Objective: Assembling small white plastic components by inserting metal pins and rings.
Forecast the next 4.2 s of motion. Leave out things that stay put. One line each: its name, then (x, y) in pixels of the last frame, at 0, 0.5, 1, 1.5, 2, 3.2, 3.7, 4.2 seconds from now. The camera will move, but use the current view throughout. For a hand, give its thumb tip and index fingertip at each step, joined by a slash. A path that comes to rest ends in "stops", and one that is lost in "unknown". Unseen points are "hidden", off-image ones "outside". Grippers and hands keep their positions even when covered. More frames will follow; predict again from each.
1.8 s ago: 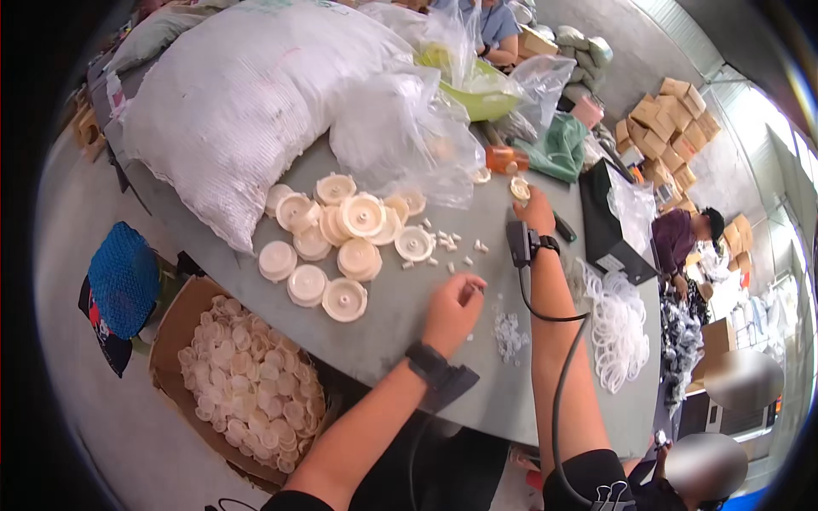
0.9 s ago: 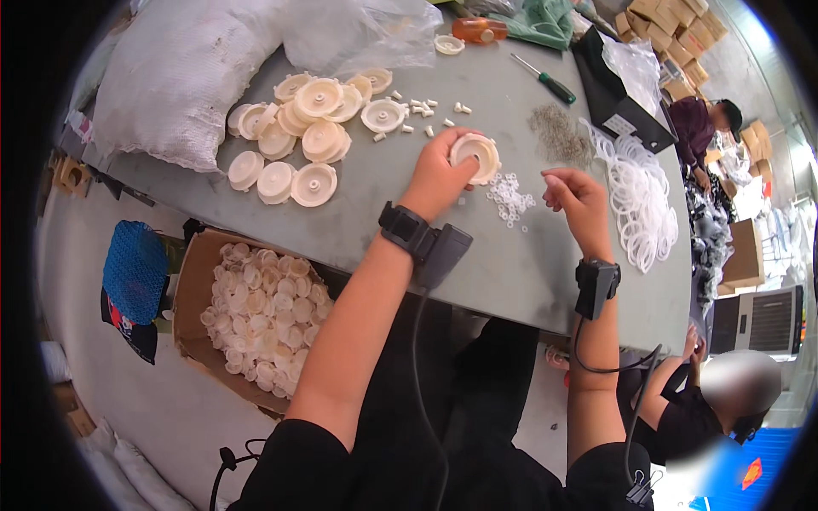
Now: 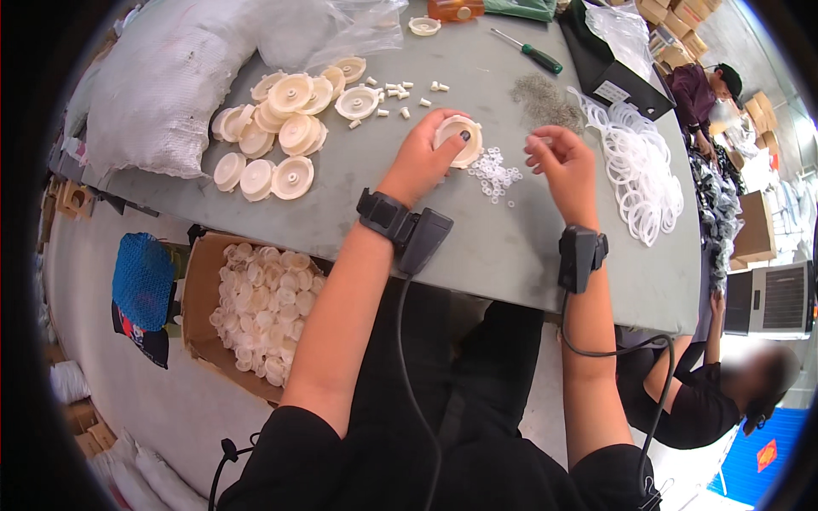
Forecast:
cream round plastic lid: (459, 141) (470, 144) (471, 142) (480, 140) (480, 140) (482, 127) (490, 147) (479, 137)
left hand: (458, 139)/(465, 122) (469, 150)/(485, 128) (473, 143)/(488, 119) (479, 155)/(489, 124) (492, 152)/(493, 123) (482, 140)/(482, 124) (492, 166)/(492, 138) (475, 148)/(479, 136)
right hand: (531, 142)/(532, 140) (485, 161)/(486, 140) (497, 147)/(475, 146) (494, 150)/(489, 145) (489, 152)/(493, 152) (491, 139)/(488, 137) (508, 161)/(501, 150) (491, 149)/(488, 145)

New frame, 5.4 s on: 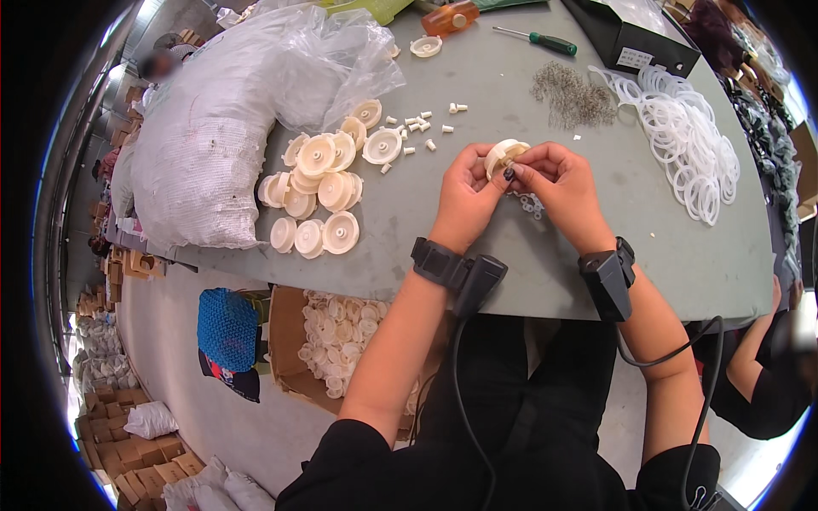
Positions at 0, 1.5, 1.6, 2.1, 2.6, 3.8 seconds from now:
cream round plastic lid: (506, 158) (479, 157) (483, 170) (483, 197) (481, 200) (476, 210)
left hand: (513, 170)/(504, 152) (480, 157)/(483, 127) (477, 169)/(479, 134) (473, 197)/(486, 154) (465, 202)/(478, 156) (467, 208)/(466, 163)
right hand: (518, 170)/(518, 165) (562, 208)/(562, 203) (546, 190)/(545, 185) (512, 195)/(506, 186) (507, 194)/(502, 188) (507, 217)/(507, 209)

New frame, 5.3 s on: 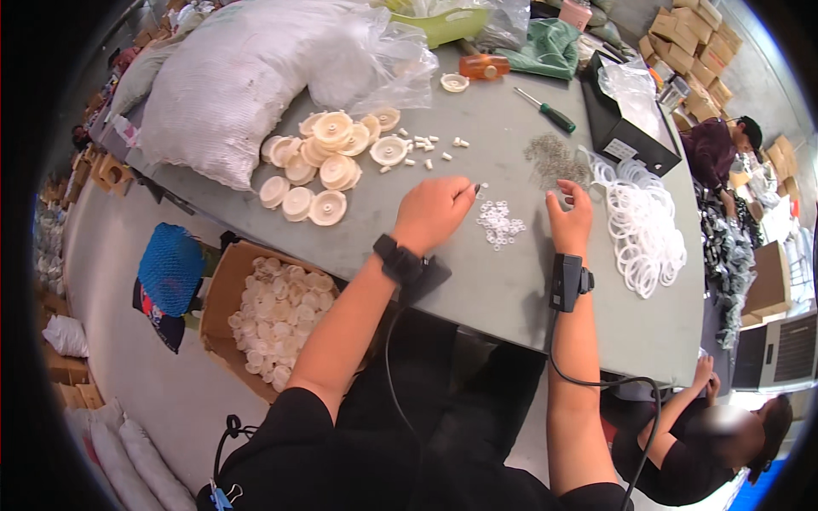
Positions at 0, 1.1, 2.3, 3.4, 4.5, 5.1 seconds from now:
cream round plastic lid: (454, 83) (454, 83) (461, 85) (495, 164) (472, 159) (475, 154)
left hand: (470, 188)/(451, 198) (469, 157)/(465, 171) (462, 160)/(459, 170) (475, 163)/(470, 159) (460, 153)/(461, 151) (464, 154)/(471, 144)
right hand: (551, 196)/(560, 185) (494, 114)/(490, 111) (462, 99)/(465, 86) (553, 178)/(540, 176) (527, 191)/(528, 188) (533, 217)/(531, 212)

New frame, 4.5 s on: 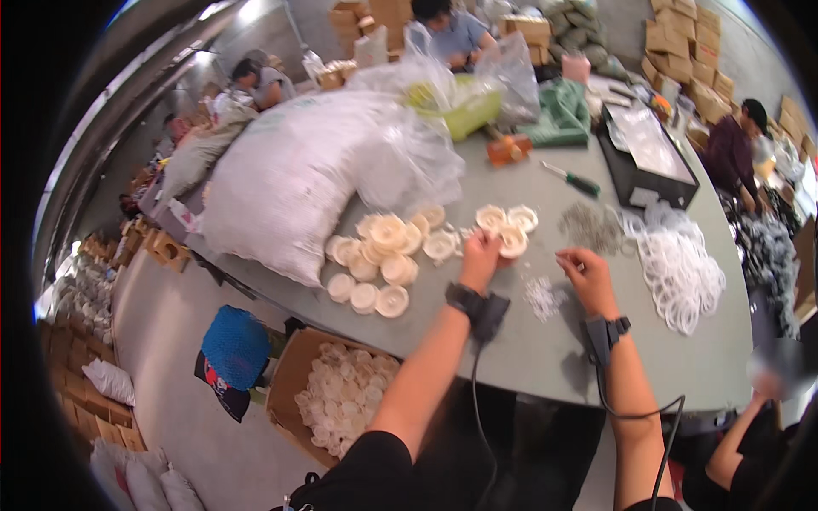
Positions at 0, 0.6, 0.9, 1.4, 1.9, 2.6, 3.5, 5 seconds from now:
cream round plastic lid: (510, 241) (512, 236) (519, 244) (521, 245) (535, 253) (537, 254) (540, 257) (544, 249)
left hand: (499, 237)/(500, 235) (502, 237)/(507, 227) (511, 243)/(515, 236) (513, 243)/(518, 237) (526, 251)/(529, 244) (533, 258)/(534, 248) (534, 261)/(535, 251) (540, 264)/(539, 242)
right hand: (562, 261)/(563, 258) (572, 284)/(570, 279) (568, 260)/(571, 250) (585, 256)/(592, 246) (542, 268)/(545, 261) (549, 261)/(545, 251) (550, 261)/(550, 258) (553, 257)/(551, 253)

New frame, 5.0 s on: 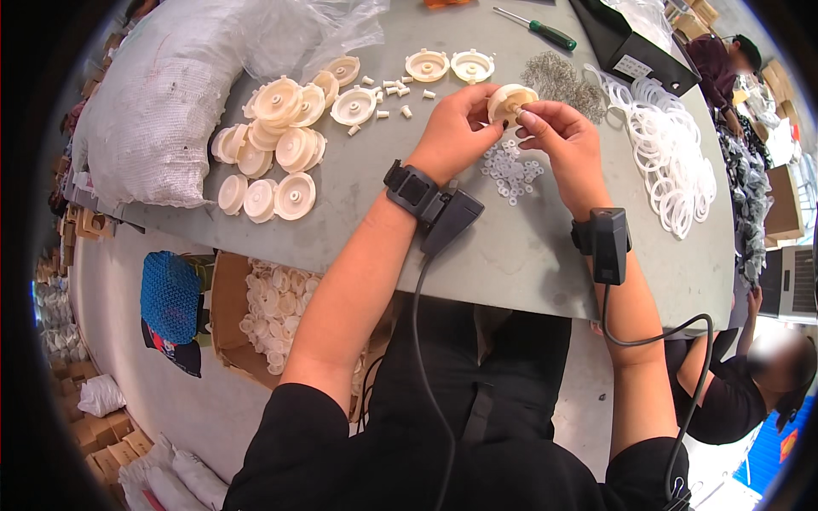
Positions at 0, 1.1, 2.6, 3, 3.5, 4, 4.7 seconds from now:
cream round plastic lid: (513, 105) (489, 102) (497, 130) (500, 133) (485, 117) (350, 99) (350, 99)
cream round plastic lid: (427, 65) (427, 65) (427, 65) (427, 65) (427, 65) (427, 65) (417, 44)
left hand: (506, 125)/(504, 96) (497, 96)/(497, 91) (484, 119)/(491, 83) (467, 124)/(488, 87) (452, 108)/(476, 77) (313, 99)/(295, 77) (418, 59)/(407, 35)
right hand: (528, 117)/(523, 111) (537, 118)/(537, 111) (514, 133)/(508, 122) (506, 142)/(503, 129) (497, 147)/(499, 135) (529, 120)/(533, 117) (547, 108)/(551, 106)

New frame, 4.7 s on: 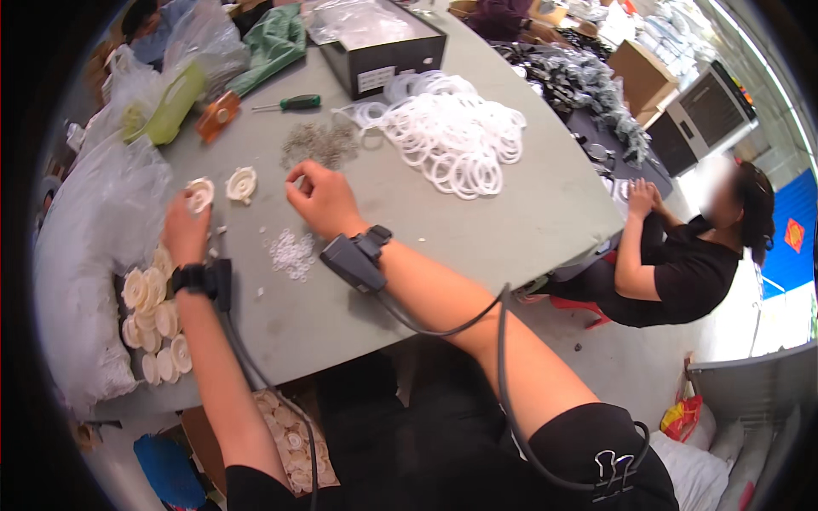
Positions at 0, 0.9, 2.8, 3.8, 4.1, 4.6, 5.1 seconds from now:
cream round plastic lid: (198, 195) (214, 212) (241, 216) (262, 214) (242, 207) (254, 208) (265, 205)
left hand: (204, 207)/(189, 193) (221, 221)/(204, 194) (240, 217)/(241, 197) (261, 221)/(264, 190) (245, 214)/(241, 188) (254, 214)/(252, 187) (265, 218)/(263, 191)
right hand: (289, 190)/(293, 185) (293, 231)/(292, 220) (306, 191)/(313, 183) (284, 198)/(284, 194) (305, 183)/(299, 178) (276, 203)/(274, 200) (275, 214)/(275, 207)

